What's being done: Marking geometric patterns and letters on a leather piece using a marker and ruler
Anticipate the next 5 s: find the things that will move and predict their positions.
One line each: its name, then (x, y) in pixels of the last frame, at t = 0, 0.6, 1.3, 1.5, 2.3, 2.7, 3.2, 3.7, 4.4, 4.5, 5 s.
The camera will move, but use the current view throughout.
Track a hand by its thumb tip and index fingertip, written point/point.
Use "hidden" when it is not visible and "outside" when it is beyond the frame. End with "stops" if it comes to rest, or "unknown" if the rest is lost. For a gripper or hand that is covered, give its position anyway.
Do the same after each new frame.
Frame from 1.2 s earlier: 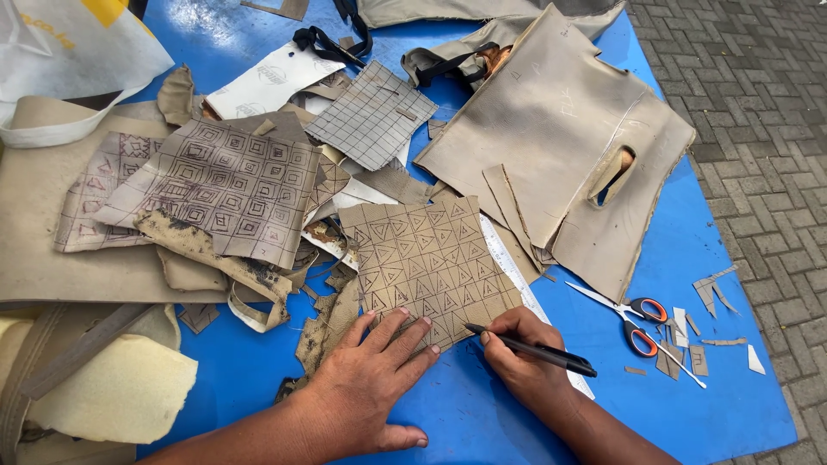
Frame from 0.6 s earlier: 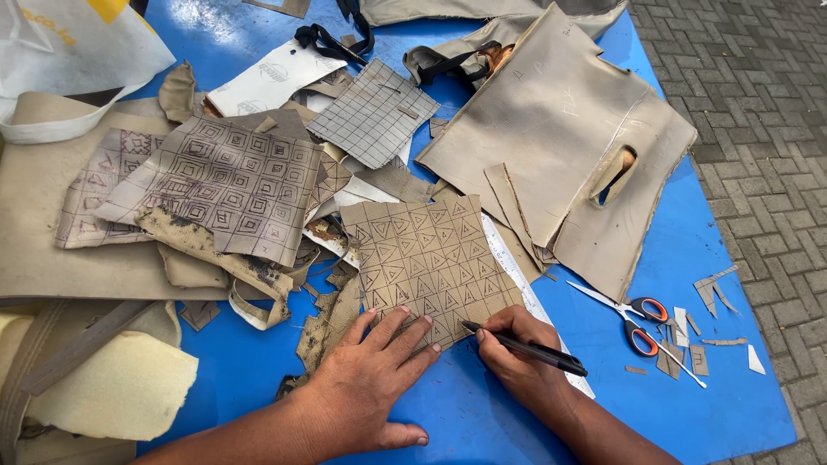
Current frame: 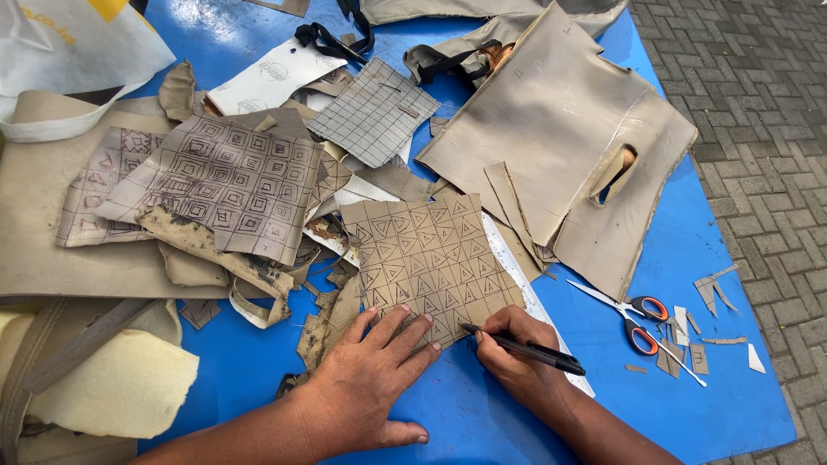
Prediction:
black marker pen: (522, 349) (522, 320) (573, 310) (569, 331) (540, 337) (544, 339) (559, 344) (536, 346) (539, 367) (551, 355) (551, 351)
left hand: (424, 440)/(438, 348) (432, 458)/(427, 366) (439, 429)/(436, 352) (444, 439)/(455, 351) (452, 430)/(469, 333) (452, 429)/(469, 334) (451, 429)/(469, 333) (452, 428)/(469, 333) (447, 438)/(471, 344) stops
right hand: (482, 334)/(488, 336) (488, 310)/(491, 273) (529, 293)/(514, 282) (516, 327)/(516, 311) (490, 325)/(491, 319) (497, 326)/(499, 328) (510, 326)/(514, 326) (491, 329)/(491, 324) (489, 348)/(495, 348) (501, 339)/(505, 339) (501, 332)/(502, 330)

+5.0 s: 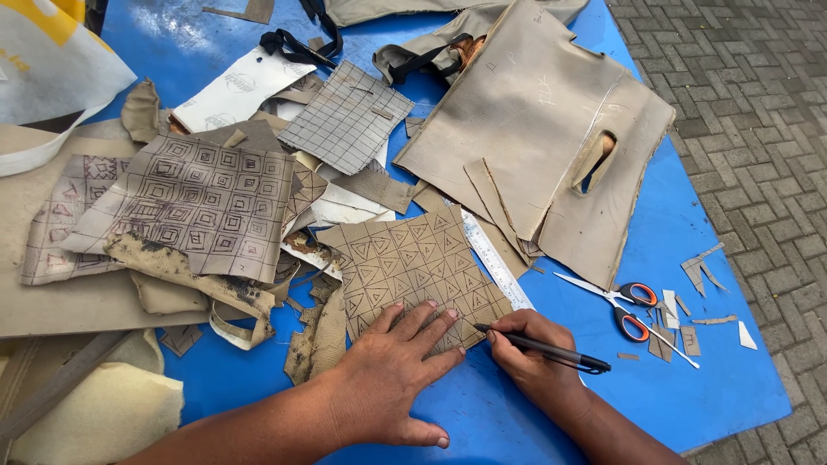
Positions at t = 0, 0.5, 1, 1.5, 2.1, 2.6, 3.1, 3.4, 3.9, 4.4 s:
black marker pen: (543, 347) (533, 350) (537, 350) (558, 322) (549, 331) (550, 327) (550, 327) (551, 332) (543, 339) (548, 342)
left hand: (442, 445)/(462, 349) (442, 443)/(462, 348) (442, 444)/(462, 347) (450, 428)/(466, 329) stops
right hand: (491, 332)/(493, 330) (484, 338)/(490, 336) (486, 337)/(490, 335) (509, 311)/(511, 306) (501, 318)/(502, 315) (502, 314)/(506, 313) (503, 315)/(506, 313) (506, 319)/(509, 321) (496, 324)/(497, 317) (501, 331)/(505, 330)

